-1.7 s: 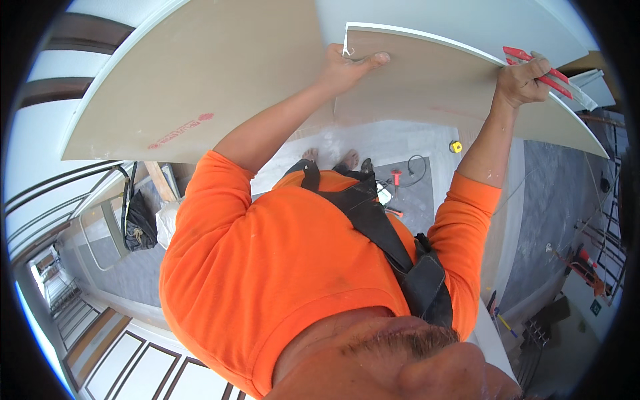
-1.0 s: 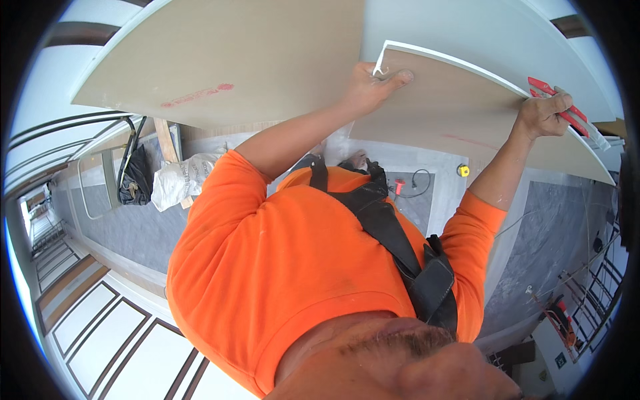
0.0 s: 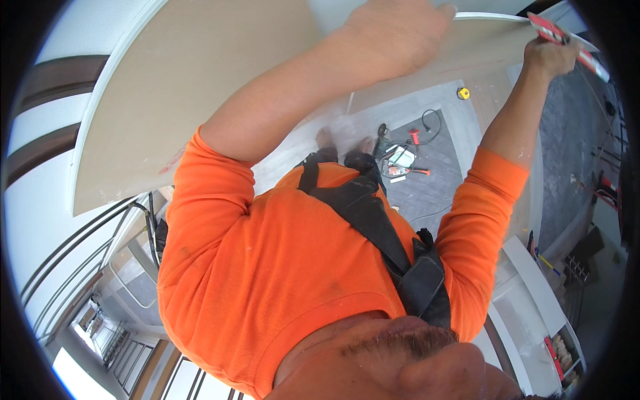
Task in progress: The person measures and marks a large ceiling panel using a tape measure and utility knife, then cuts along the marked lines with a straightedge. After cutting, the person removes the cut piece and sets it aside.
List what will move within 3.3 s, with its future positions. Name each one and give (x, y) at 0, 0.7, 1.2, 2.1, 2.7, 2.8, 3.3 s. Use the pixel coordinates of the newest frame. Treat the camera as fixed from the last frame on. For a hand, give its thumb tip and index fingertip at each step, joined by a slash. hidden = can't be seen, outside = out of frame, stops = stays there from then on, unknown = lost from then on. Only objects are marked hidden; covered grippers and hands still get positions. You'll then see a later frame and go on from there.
large tan plasterboard panel: (465, 55) (505, 86) (499, 96) (548, 59) (574, 71) (580, 76) (585, 74)
red utility knife: (568, 45) (409, 230) (449, 196) (488, 174) (554, 128) (563, 115) (559, 66)
left hand: (430, 23)/(432, 9) (418, 28)/(410, 10) (455, 47)/(431, 22) (554, 25)/(541, 11) unknown
right hand: (566, 38)/(562, 37) (406, 221)/(401, 226) (446, 193)/(439, 197) (495, 172)/(490, 167) (556, 122)/(553, 119) (566, 109)/(561, 105) (560, 61)/(553, 57)

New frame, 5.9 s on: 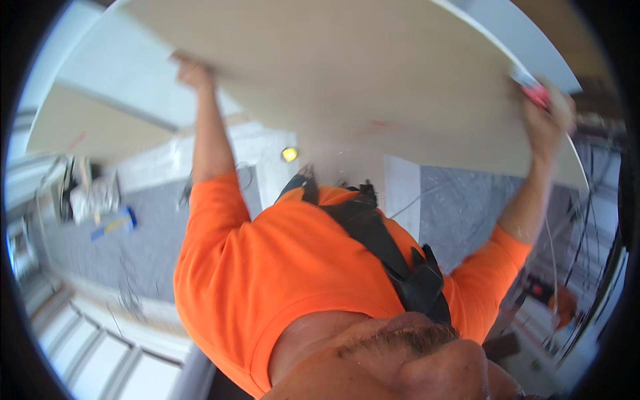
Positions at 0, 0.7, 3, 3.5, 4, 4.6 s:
large tan plasterboard panel: (350, 80) (416, 86) (301, 61) (267, 48) (228, 55) (230, 69)
red utility knife: (534, 91) (576, 205) (495, 110) (491, 95) outside outside
left hand: (192, 59)/(171, 56) (425, 5)/outside unknown
right hand: (528, 88)/(536, 76) (581, 190)/(583, 183) (506, 97)/(491, 101) (505, 70)/(488, 84) outside outside

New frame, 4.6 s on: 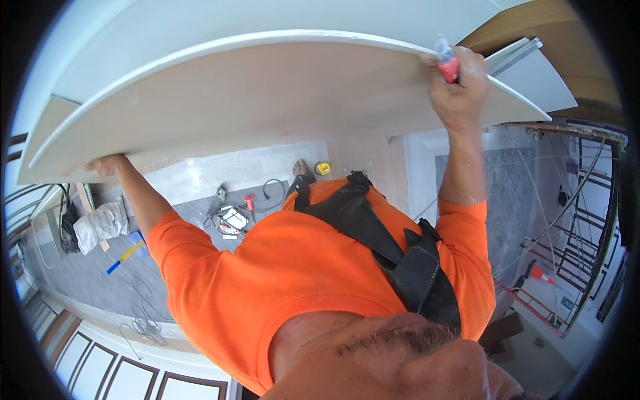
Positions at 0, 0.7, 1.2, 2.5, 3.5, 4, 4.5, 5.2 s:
large tan plasterboard panel: (290, 95) (264, 84) (252, 79) (335, 52) stops
red utility knife: (447, 63) (326, 14) outside (395, 174) (393, 202) (390, 160) (446, 159) (395, 129)
yellow tape measure: (322, 168) (322, 168) (322, 168) (322, 168) (328, 171) (361, 169) (328, 109) (364, 62)
left hand: (89, 154)/(93, 166) (90, 142)/(95, 149) (171, 27)/(150, 26) (294, 150)/(280, 143) (335, 169)/(324, 169) (378, 165)/(371, 147) (354, 115)/(350, 94) (400, 69)/(387, 58)
right hand: (432, 63)/(438, 52) (323, 18)/(331, 9) outside (394, 166)/(390, 172) (390, 197)/(387, 198) (378, 160)/(375, 164) (443, 148)/(442, 151) (396, 119)/(396, 119)

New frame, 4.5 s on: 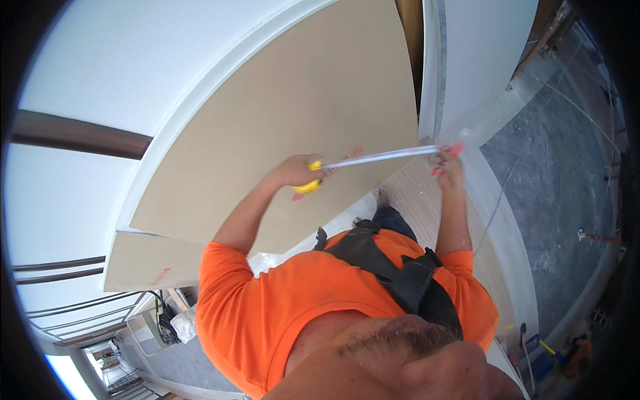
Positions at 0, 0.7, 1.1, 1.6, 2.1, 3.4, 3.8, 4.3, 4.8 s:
red utility knife: (450, 154) (399, 153) (436, 172) (394, 138) (398, 140) (424, 182) (399, 116) (378, 80) (376, 77)
yellow tape measure: (309, 180) (305, 128) (249, 77) (320, 77) (323, 46) (342, 39) (324, 15) hidden hidden
left hand: (325, 175)/(321, 157) (335, 112)/(323, 109) (295, 62)/(282, 64) (355, 65)/(342, 61) (369, 33)/(351, 31) (376, 30)/(366, 23) (352, 4)/outside outside outside
right hand: (440, 145)/(442, 149) (394, 143)/(394, 144) (434, 164)/(432, 163) (390, 129)/(388, 128) (398, 132)/(396, 129) (431, 174)/(424, 176) (406, 113)/(397, 116) (384, 73)/(376, 70) (373, 76)/(380, 68)

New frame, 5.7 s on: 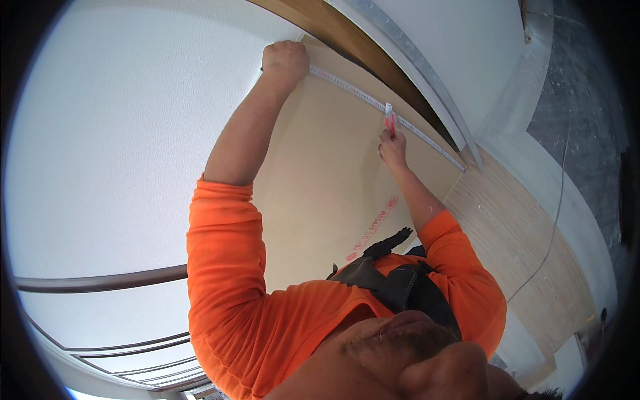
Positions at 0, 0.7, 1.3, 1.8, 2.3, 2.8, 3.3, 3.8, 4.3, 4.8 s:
red utility knife: (390, 122) (377, 122) (374, 120) (372, 115) (377, 116) (393, 159) (417, 210) (426, 220) (410, 219) (418, 271)
yellow tape measure: hidden (289, 94) (287, 94) (286, 183) (288, 253) (312, 283) (313, 338) (289, 344) (268, 348) (265, 327)
left hand: (298, 60)/(293, 60) (292, 67)/(288, 66) (290, 67)/(286, 66) (290, 84)/(282, 86) (299, 234)/(292, 244) (318, 269)/(314, 271) (310, 325)/(308, 328) (285, 354)/(285, 356) (275, 336)/(276, 338) (271, 321)/(271, 321)
right hand: (384, 129)/(392, 115) (373, 124)/(376, 115) (371, 124)/(373, 116) (370, 119)/(375, 111) (373, 119)/(377, 114) (384, 162)/(386, 159) (413, 216)/(414, 214) (420, 222)/(421, 221) (405, 223)/(409, 222) (411, 268)/(415, 267)

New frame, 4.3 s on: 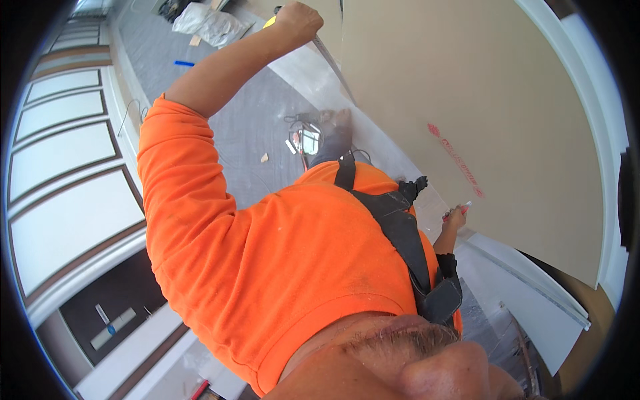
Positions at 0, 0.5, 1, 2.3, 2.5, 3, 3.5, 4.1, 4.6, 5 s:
red utility knife: (461, 210) (413, 215) (432, 193) (252, 159) (256, 154) (280, 149) (349, 85) (358, 33) (348, 22) (349, 22)
yellow tape measure: (272, 21) outside outside outside outside outside hidden hidden outside outside
left hand: (305, 29)/(300, 29) (324, 8)/(324, 7) (341, 4)/(339, 4) (344, 7)/(351, 10) (348, 5)/(352, 6) outside outside outside stops
right hand: (459, 204)/(458, 206) (417, 207)/(416, 209) (437, 184)/(435, 186) (258, 155)/(261, 160) (261, 150)/(264, 155) (284, 142)/(285, 146) (349, 82)/(351, 82) (358, 29)/(365, 30) (347, 20)/(362, 24) (349, 19)/(363, 22)

